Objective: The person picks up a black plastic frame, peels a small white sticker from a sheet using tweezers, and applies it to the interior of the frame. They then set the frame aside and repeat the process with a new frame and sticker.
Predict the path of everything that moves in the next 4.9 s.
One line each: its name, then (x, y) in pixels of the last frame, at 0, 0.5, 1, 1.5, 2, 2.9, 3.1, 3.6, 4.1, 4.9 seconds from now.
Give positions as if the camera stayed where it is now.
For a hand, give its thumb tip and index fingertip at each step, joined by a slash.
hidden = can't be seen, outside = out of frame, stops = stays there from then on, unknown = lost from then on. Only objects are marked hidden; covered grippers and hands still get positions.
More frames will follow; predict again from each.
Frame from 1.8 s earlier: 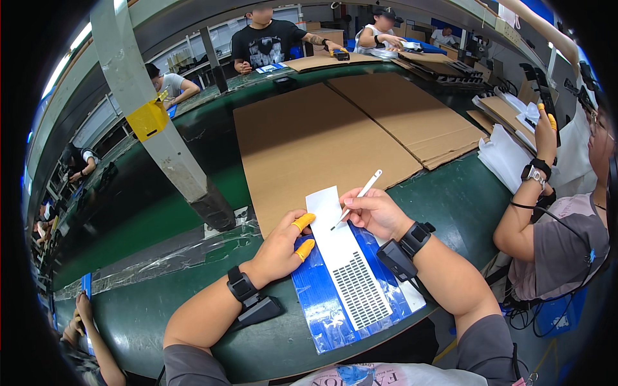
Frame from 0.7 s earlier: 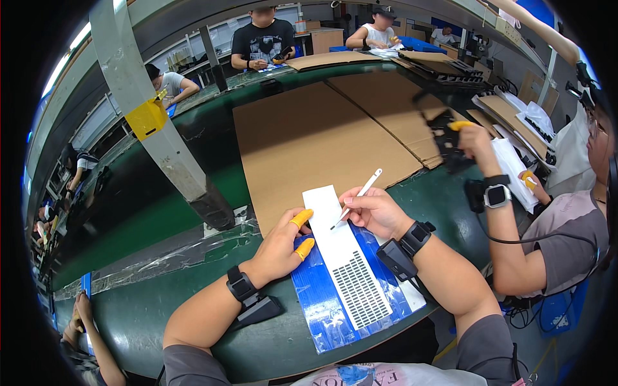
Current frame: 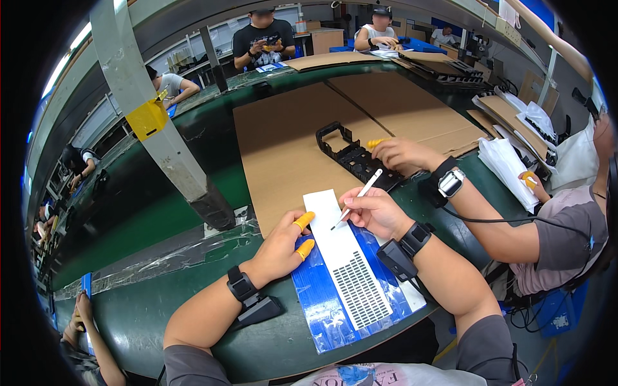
metal tweezers: (357, 199) (356, 197) (356, 195) (364, 201) (365, 221) (361, 226) (363, 224) (402, 183) (396, 232) (376, 200)
black plastic frame: (355, 157) (355, 157) (347, 154) (281, 186) (299, 209) (296, 208) (296, 208) (269, 189) (249, 187) (272, 202)
left hand: (309, 242)/(313, 219) (316, 194)/(317, 187) (335, 151)/(328, 155) (274, 184)/(267, 174) (289, 206)/(291, 190) (298, 215)/(294, 191) (320, 240)/(294, 194) (291, 212)/(259, 164) (251, 182)/(241, 161) (265, 194)/(265, 175)
right hand: (349, 199)/(346, 201) (346, 200)/(343, 202) (346, 196)/(344, 197) (358, 198)/(356, 200) (352, 229)/(351, 216) (352, 232)/(351, 220) (351, 232)/(350, 219) (403, 174)/(396, 175) (378, 238)/(377, 234) (362, 202)/(359, 190)

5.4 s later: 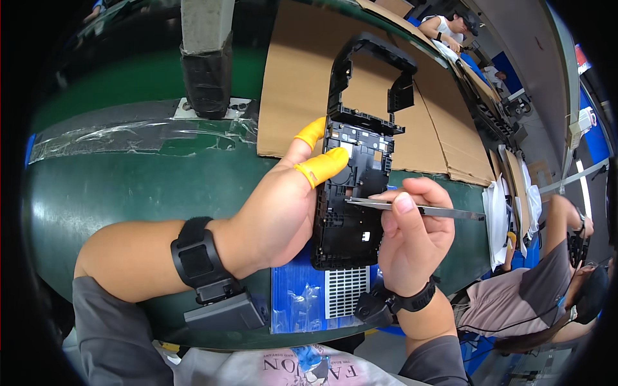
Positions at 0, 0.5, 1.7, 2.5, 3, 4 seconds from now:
metal tweezers: (415, 208) (416, 212) (416, 208) (420, 166) (395, 162) (400, 171)
black plastic frame: (357, 159) (361, 161) (360, 158) (106, 169) (117, 115) (144, 51)
left hand: (340, 150)/(350, 122) (342, 156)/(353, 123) (347, 160)/(350, 122) (83, 162)/(102, 150) (126, 90)/(131, 78) (178, 173)/(186, 159)
right hand: (401, 201)/(410, 181) (404, 203)/(408, 182) (404, 199)/(412, 180) (408, 154)/(406, 152) (373, 147)/(371, 146) (384, 162)/(385, 160)

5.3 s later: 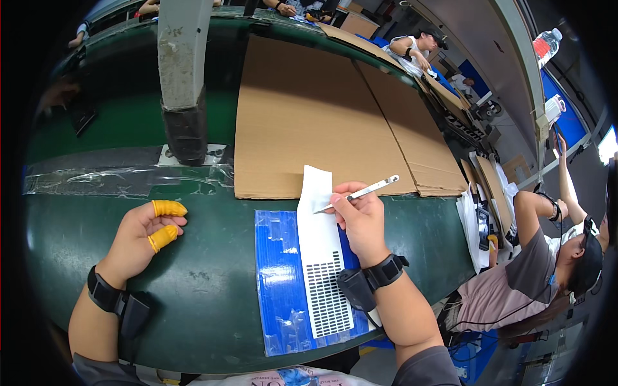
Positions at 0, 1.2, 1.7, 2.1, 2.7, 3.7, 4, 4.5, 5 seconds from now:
metal tweezers: (357, 195) (347, 190) (348, 191) (340, 187) (328, 189) (333, 192) (338, 191) (371, 196) (346, 189)
right hand: (334, 197)/(337, 189) (322, 198)/(325, 194) (322, 197)/(323, 195) (315, 197)/(318, 197) (312, 200)/(317, 195) (320, 200)/(327, 193) (330, 199)/(335, 194) (351, 188)/(351, 193) (324, 197)/(328, 201)

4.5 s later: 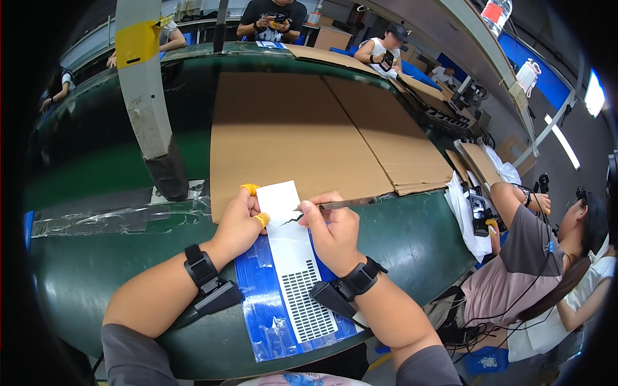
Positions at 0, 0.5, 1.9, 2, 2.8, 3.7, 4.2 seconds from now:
metal tweezers: (333, 205) (314, 202) (339, 191) (346, 190) (350, 194) (334, 192) (320, 188)
white sticker sheet: (297, 265) (300, 269) (302, 284) stops
white scrap of backing paper: (278, 201) (279, 202) outside outside hidden hidden hidden
left hand: (267, 215)/(264, 199) (275, 216)/(270, 203) outside outside (235, 241)/(238, 230) (304, 338)/(314, 330) (338, 368)/(349, 365)
right hand: (313, 201)/(315, 205) (295, 213)/(300, 216) (318, 188)/(317, 194) (327, 185)/(325, 190) (331, 190)/(333, 193) (314, 188)/(314, 195) (301, 185)/(300, 192)

